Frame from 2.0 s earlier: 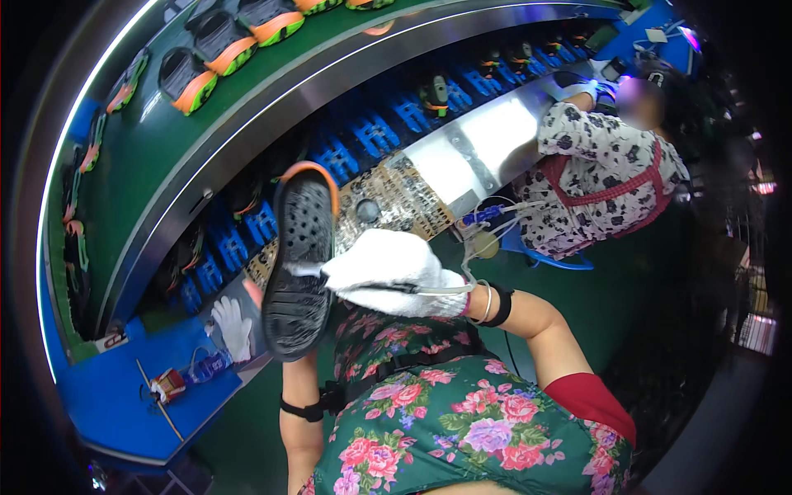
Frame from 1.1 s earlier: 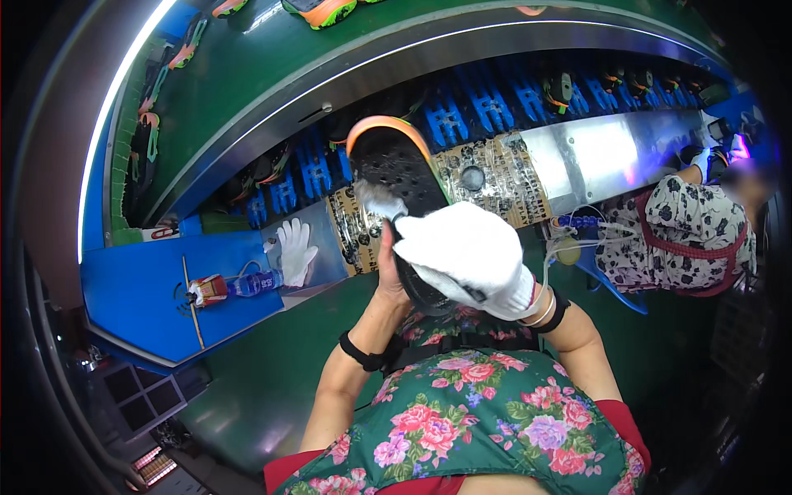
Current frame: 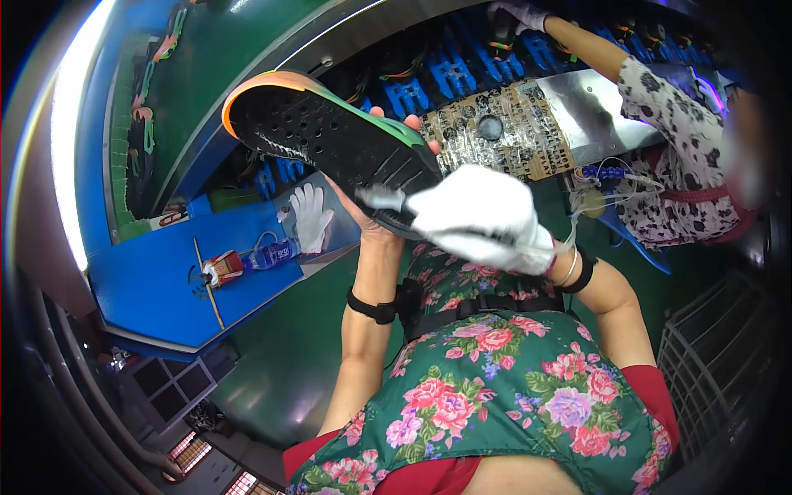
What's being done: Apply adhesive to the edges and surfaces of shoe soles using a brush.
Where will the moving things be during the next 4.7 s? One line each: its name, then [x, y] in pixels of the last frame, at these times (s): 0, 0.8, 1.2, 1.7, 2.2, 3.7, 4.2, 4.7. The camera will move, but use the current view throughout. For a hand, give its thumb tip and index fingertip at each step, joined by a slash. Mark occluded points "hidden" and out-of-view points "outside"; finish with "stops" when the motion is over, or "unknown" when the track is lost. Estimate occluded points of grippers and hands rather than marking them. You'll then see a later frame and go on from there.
black shoe sole with orange and green rim: [334, 148] [347, 141] [374, 138] [385, 144] [243, 176] hidden hidden hidden
black shoe sole with orange and green rim: hidden hidden hidden hidden hidden [419, 168] [442, 171] [412, 171]
glue brush with feed tube: [433, 213] [443, 236] [443, 252] [437, 228] [468, 139] [462, 159] [454, 157] [441, 165]
left hand: [319, 164]/[372, 113] [305, 160]/[375, 107] [316, 155]/[400, 127] [340, 155]/[401, 136] [206, 239]/[260, 158] [411, 195]/[439, 161] [374, 181]/[441, 142] [350, 181]/[410, 142]
right hand: [434, 234]/[429, 227] [437, 252]/[432, 246] [446, 274]/[430, 265] [443, 237]/[429, 225] [478, 146]/[472, 127] [471, 174]/[461, 152] [450, 183]/[421, 156] [447, 190]/[431, 160]

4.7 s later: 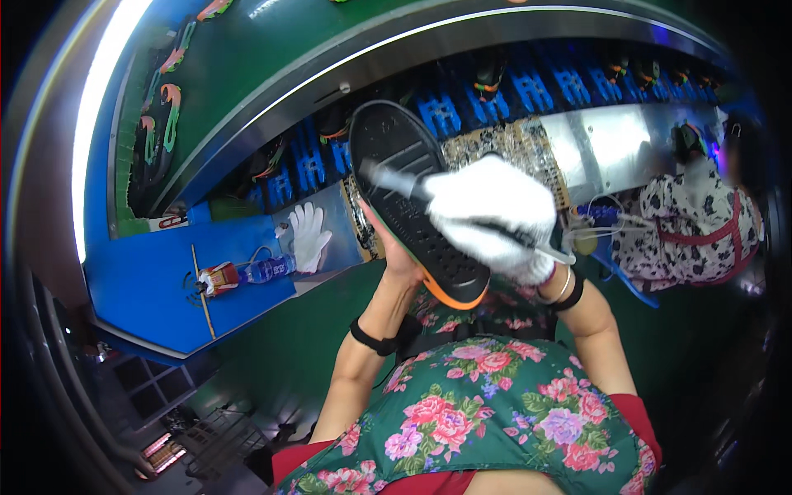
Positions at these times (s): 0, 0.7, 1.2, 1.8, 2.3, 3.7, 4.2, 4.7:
black shoe sole with orange and green rim: [415, 204] [384, 191] [368, 179] [349, 173] [339, 167] [375, 149] [413, 156] [451, 182]
glue brush with feed tube: [445, 204] [437, 210] [436, 250] [452, 246] [459, 247] [485, 250] [477, 278] [470, 269]
left hand: [353, 208]/[414, 174] [335, 200]/[406, 177] [310, 195]/[404, 170] [289, 203]/[389, 161] [279, 216]/[380, 157] [293, 196]/[396, 121] [315, 163]/[435, 129] [397, 138]/[469, 160]
right hand: [449, 227]/[437, 200] [433, 242]/[418, 225] [435, 271]/[421, 254] [444, 258]/[441, 248] [453, 256]/[451, 248] [484, 254]/[483, 245] [473, 286]/[469, 274] [471, 290]/[456, 284]

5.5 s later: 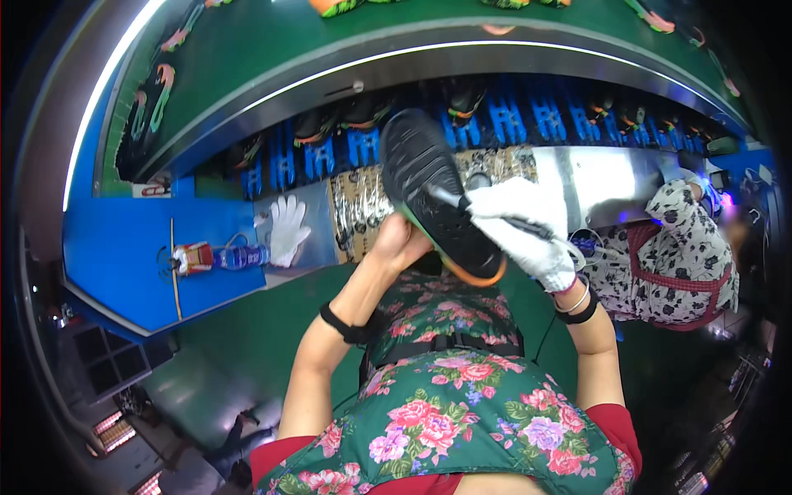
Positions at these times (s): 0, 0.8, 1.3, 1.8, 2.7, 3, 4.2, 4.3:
black shoe sole with orange and green rim: [439, 198] [426, 198] [410, 185] [387, 163] [362, 152] [381, 144] [370, 171] [288, 145]
glue brush with feed tube: [489, 213] [475, 185] [450, 220] [441, 220] [436, 271] [435, 258] [453, 221] [502, 200]
left hand: [416, 193]/[443, 183] [374, 203]/[441, 185] [370, 195]/[436, 179] [348, 173]/[431, 146] [321, 160]/[407, 134] [337, 156]/[419, 137] [307, 189]/[388, 168] [213, 197]/[315, 129]
right hand: [482, 223]/[479, 208] [470, 223]/[459, 189] [449, 237]/[443, 214] [435, 245]/[428, 221] [430, 272]/[427, 265] [428, 279]/[421, 267] [454, 234]/[454, 220] [499, 210]/[497, 192]

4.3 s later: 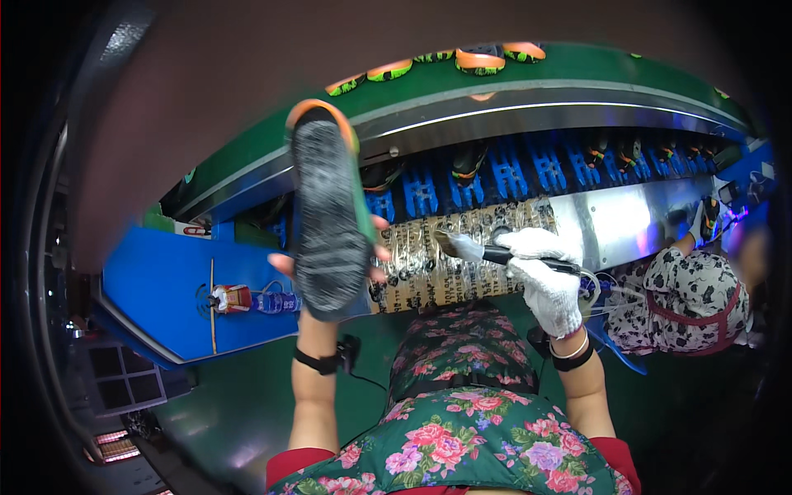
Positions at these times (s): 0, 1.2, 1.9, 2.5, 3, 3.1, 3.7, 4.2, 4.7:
black shoe sole with orange and green rim: [344, 85] [369, 95] [439, 264] [451, 273] [442, 248] [436, 239] [441, 226] [430, 223] [420, 217]
glue brush with feed tube: [507, 256] [514, 273] [475, 270] [486, 275] [495, 256] [486, 275] [468, 295] [478, 296] [485, 299]
left hand: [264, 250]/[352, 198] [354, 95]/[360, 99] [413, 277]/[446, 254] [398, 262]/[451, 246] [392, 240]/[432, 224] [387, 238]/[431, 220] [391, 235]/[479, 250] [383, 232]/[459, 233] [364, 228]/[452, 220]
right hand: [505, 265]/[503, 250] [519, 274]/[517, 262] [471, 284]/[474, 267] [479, 292]/[478, 274] [478, 281]/[477, 259] [480, 288]/[479, 266] [463, 316]/[458, 303] [465, 320]/[464, 306] [479, 312]/[483, 296]

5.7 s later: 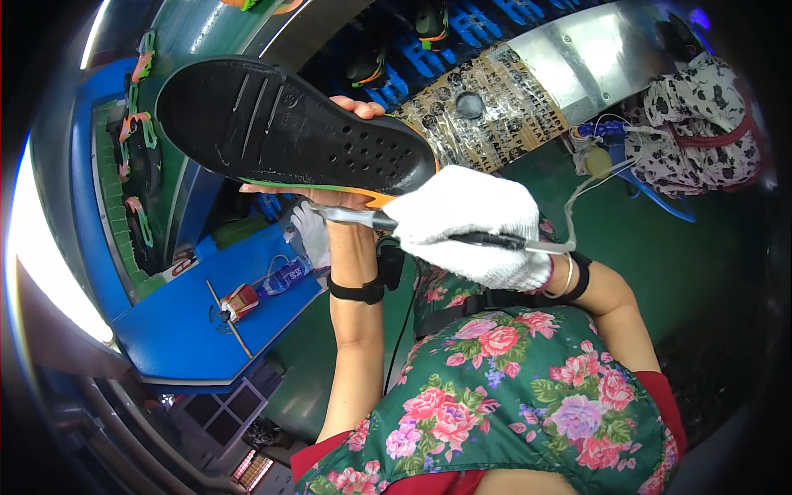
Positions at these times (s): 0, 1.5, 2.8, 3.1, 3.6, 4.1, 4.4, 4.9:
black shoe sole with orange and green rim: [297, 134] [420, 139] [420, 160] [418, 159] [351, 136] [315, 129] [308, 134] [321, 136]
glue brush with feed tube: [415, 226] [482, 220] [427, 148] [415, 152] [409, 187] [394, 206] [409, 225] [417, 218]
left hand: [250, 202]/[339, 107] [349, 112]/[426, 122] [374, 182]/[434, 142] [374, 177]/[429, 144] [322, 164]/[381, 101] [289, 157]/[347, 83] [282, 162]/[332, 88] [278, 165]/[337, 96]
right hand: [421, 248]/[411, 230] [467, 240]/[453, 233] [442, 179]/[398, 152] [435, 194]/[396, 165] [422, 200]/[394, 188] [407, 222]/[380, 209] [415, 228]/[398, 217] [420, 237]/[410, 226]

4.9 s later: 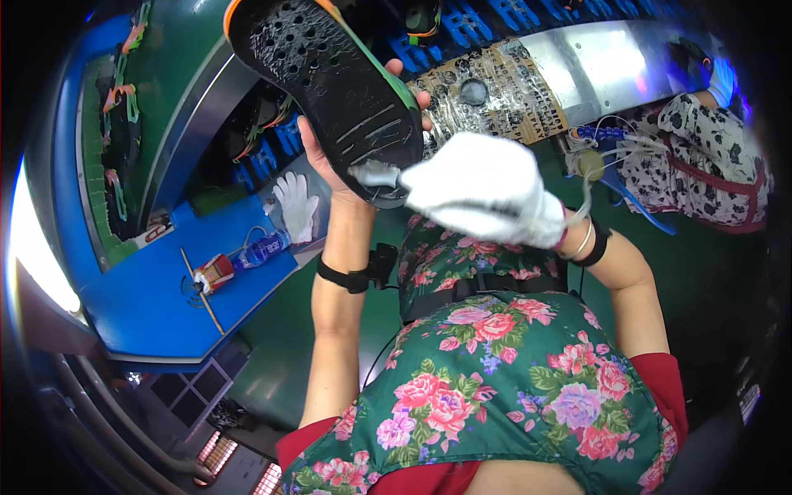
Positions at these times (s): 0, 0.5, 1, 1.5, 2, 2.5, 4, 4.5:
black shoe sole with orange and green rim: [334, 97] [376, 105] [370, 105] [201, 156] hidden hidden hidden hidden
black shoe sole with orange and green rim: outside outside outside outside [268, 20] [297, 99] [380, 133] [370, 126]
glue brush with feed tube: [433, 192] [435, 255] [435, 207] [472, 122] [472, 158] [522, 136] [413, 186] [429, 170]
left hand: [282, 122]/[359, 58] [309, 126]/[399, 87] [320, 132]/[395, 102] [169, 234]/[218, 123] outside [334, 124]/[306, 95] [332, 159]/[396, 115] [307, 154]/[417, 121]
right hand: [433, 212]/[427, 199] [441, 260]/[415, 254] [435, 214]/[422, 199] [474, 143]/[469, 120] [476, 161]/[469, 142] [533, 137]/[521, 111] [423, 206]/[403, 188] [436, 203]/[410, 189]

